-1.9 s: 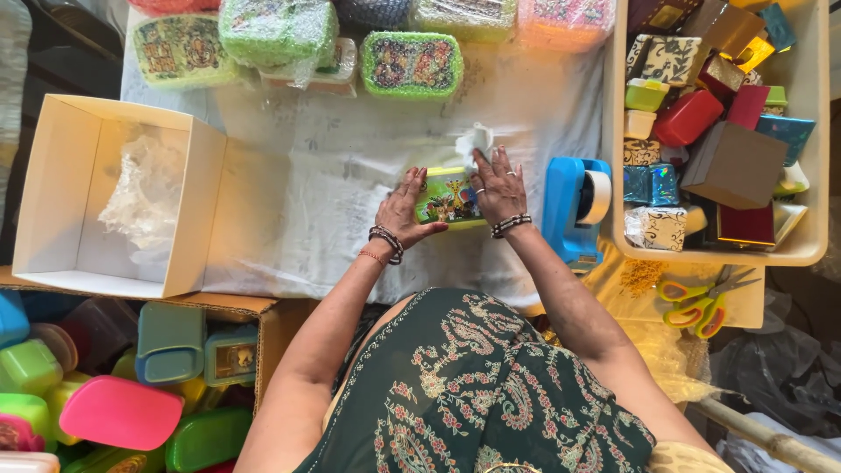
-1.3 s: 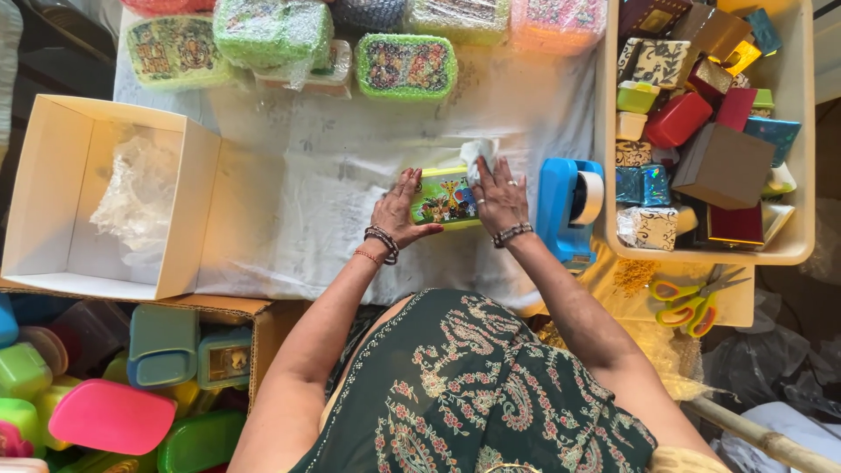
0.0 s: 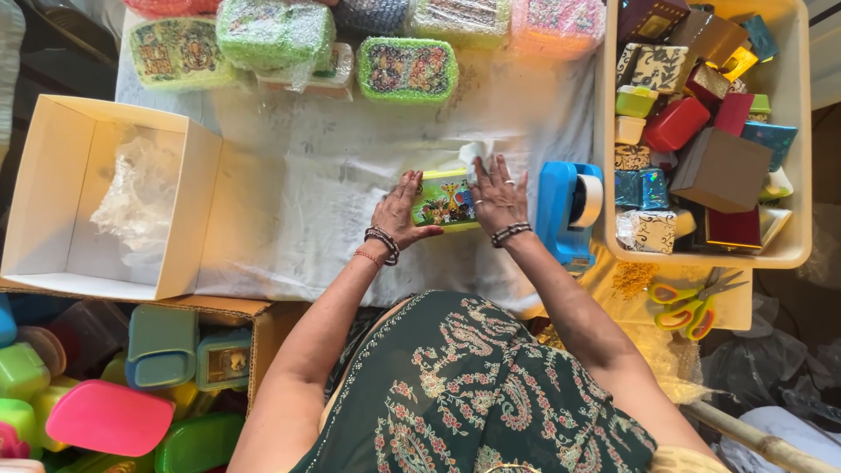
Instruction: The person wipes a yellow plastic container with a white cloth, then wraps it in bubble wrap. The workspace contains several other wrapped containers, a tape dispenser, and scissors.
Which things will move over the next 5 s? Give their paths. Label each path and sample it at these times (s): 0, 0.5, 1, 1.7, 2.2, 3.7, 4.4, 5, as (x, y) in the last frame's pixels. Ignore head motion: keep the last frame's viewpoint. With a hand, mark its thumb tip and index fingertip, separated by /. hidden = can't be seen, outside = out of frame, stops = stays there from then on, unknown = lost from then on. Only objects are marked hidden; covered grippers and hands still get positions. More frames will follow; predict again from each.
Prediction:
yellow plastic container with cartoon lid: (447, 201) (443, 202) (450, 201) (455, 199) (454, 198) (454, 198) (454, 213) (464, 208)
white wiping cloth: (476, 158) (454, 162) (496, 178) (505, 194) (446, 167) (429, 165) (505, 179) (430, 180)
left hand: (442, 234)/(418, 169) (442, 233)/(417, 170) (442, 233)/(418, 169) (443, 233)/(418, 169) (442, 233)/(418, 169) (439, 233)/(414, 170) (449, 232)/(408, 172) (445, 227)/(429, 194)
right hand: (471, 187)/(479, 155) (453, 200)/(452, 167) (484, 211)/(495, 177) (495, 206)/(502, 191) (453, 194)/(453, 174) (430, 204)/(429, 172) (490, 209)/(502, 183) (450, 204)/(451, 180)

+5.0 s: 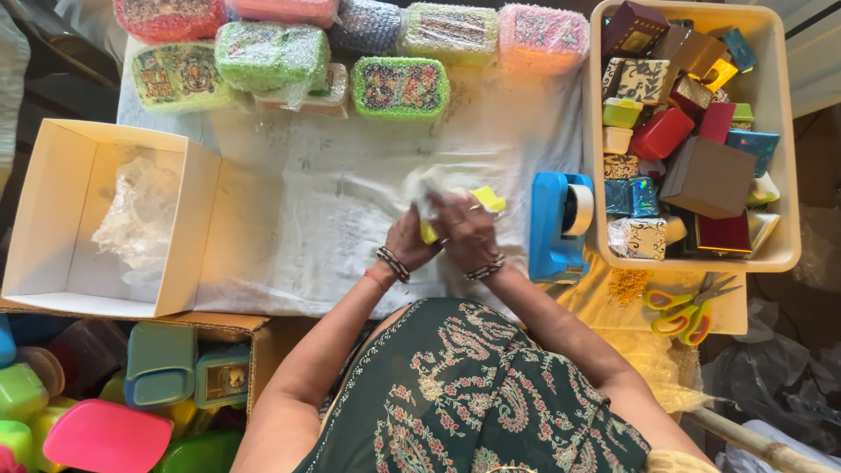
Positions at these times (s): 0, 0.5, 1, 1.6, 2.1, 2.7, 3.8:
yellow plastic container with cartoon lid: (460, 214) (452, 221) (465, 220) (449, 204) (421, 211) (432, 213) (437, 218)
white wiping cloth: (426, 187) (468, 182) (467, 190) (470, 167) (428, 175) (480, 194) (429, 214)
left hand: (443, 233)/(426, 201) (439, 245)/(428, 213) (456, 240)/(451, 206) (456, 227)/(438, 181) (433, 231)/(411, 195) (429, 236)/(405, 204) (414, 215)/(415, 210)
right hand: (446, 210)/(447, 186) (482, 184)/(481, 181) (493, 191)/(482, 189) (485, 179)/(478, 182) (446, 192)/(437, 184) (490, 197)/(481, 198) (434, 239)/(428, 212)

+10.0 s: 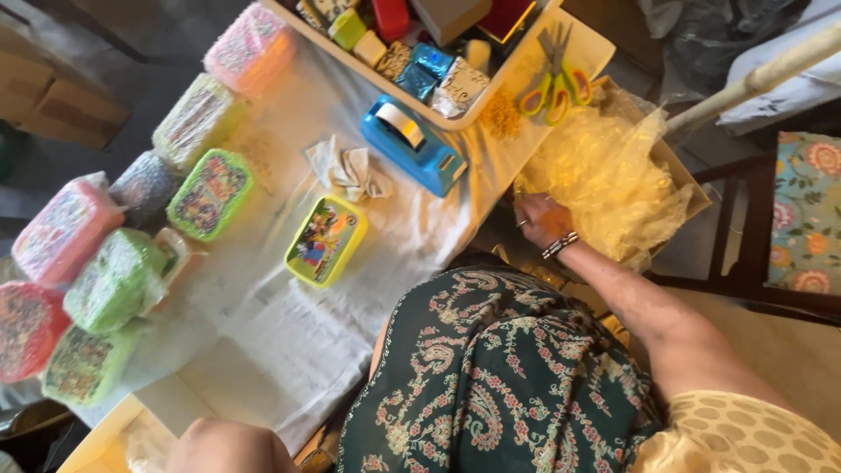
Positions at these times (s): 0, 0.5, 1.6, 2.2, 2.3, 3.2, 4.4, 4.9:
clear bubble wrap sheet: (607, 171) (614, 177) (623, 118) (507, 196) (507, 192) (481, 235) (436, 275) (369, 331)
right hand: (518, 209)/(518, 204) (579, 232)/(577, 227) (643, 109)/(652, 109) (466, 220)/(476, 210) (461, 238)/(468, 228) (542, 210)/(535, 207) (456, 221)/(442, 220) (405, 270)/(409, 254)

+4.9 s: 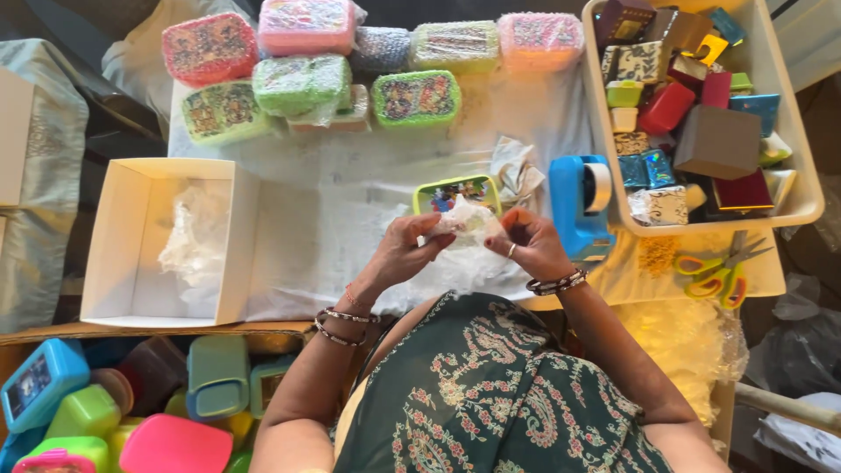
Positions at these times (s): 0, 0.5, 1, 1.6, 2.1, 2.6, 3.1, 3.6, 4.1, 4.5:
clear bubble wrap sheet: (467, 246) (438, 237) (430, 237) (450, 234) (426, 251) (446, 232) (461, 242) (468, 251) (450, 244) (438, 245)
left hand: (454, 238)/(456, 231) (438, 221)/(448, 229) (457, 241)/(453, 240) (425, 228)/(429, 228) (421, 206)/(434, 197) (420, 185)/(422, 181) (402, 211)/(404, 194) (426, 280)/(452, 210) (393, 200)/(385, 189) (429, 222)/(422, 187)
right hand: (492, 242)/(503, 235) (482, 210)/(493, 193) (472, 225)/(475, 220) (535, 189)/(528, 192) (507, 202)/(481, 194) (471, 245)/(471, 210) (527, 203)/(524, 200) (507, 203)/(508, 216) (527, 210)/(525, 216) (487, 242)/(497, 195)

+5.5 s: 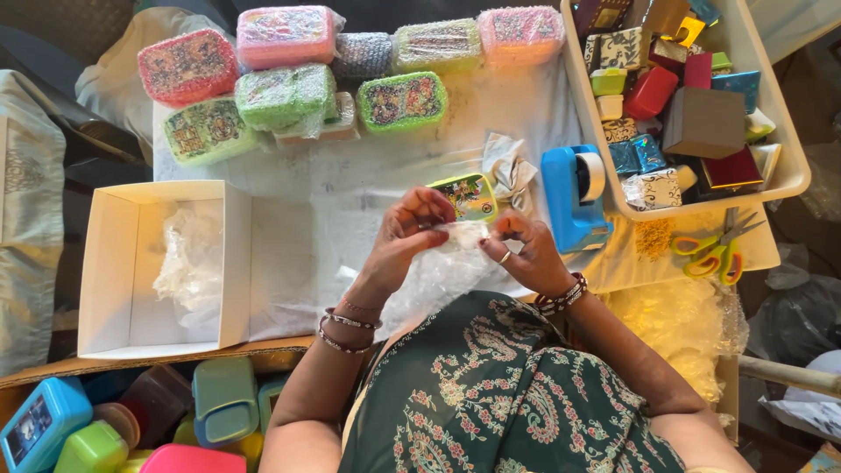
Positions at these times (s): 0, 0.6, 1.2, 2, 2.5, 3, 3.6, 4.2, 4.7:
clear bubble wrap sheet: (447, 264) (454, 262) (455, 262) (445, 265) (451, 270) (463, 249) (469, 231) (423, 289) (431, 258)
left hand: (444, 230)/(442, 204) (464, 218)/(468, 217) (466, 225)/(466, 210) (396, 181)/(405, 184) (470, 220)/(465, 216) (467, 210)/(453, 180) (380, 207)/(370, 200) (435, 200)/(421, 193) (443, 213)/(430, 203)
right hand: (486, 244)/(497, 241) (486, 242)/(486, 233) (481, 240)/(489, 220) (492, 237)/(503, 232) (488, 241)/(494, 233) (506, 217)/(509, 217) (559, 184)/(558, 188) (479, 240)/(482, 189) (492, 214)/(488, 195)

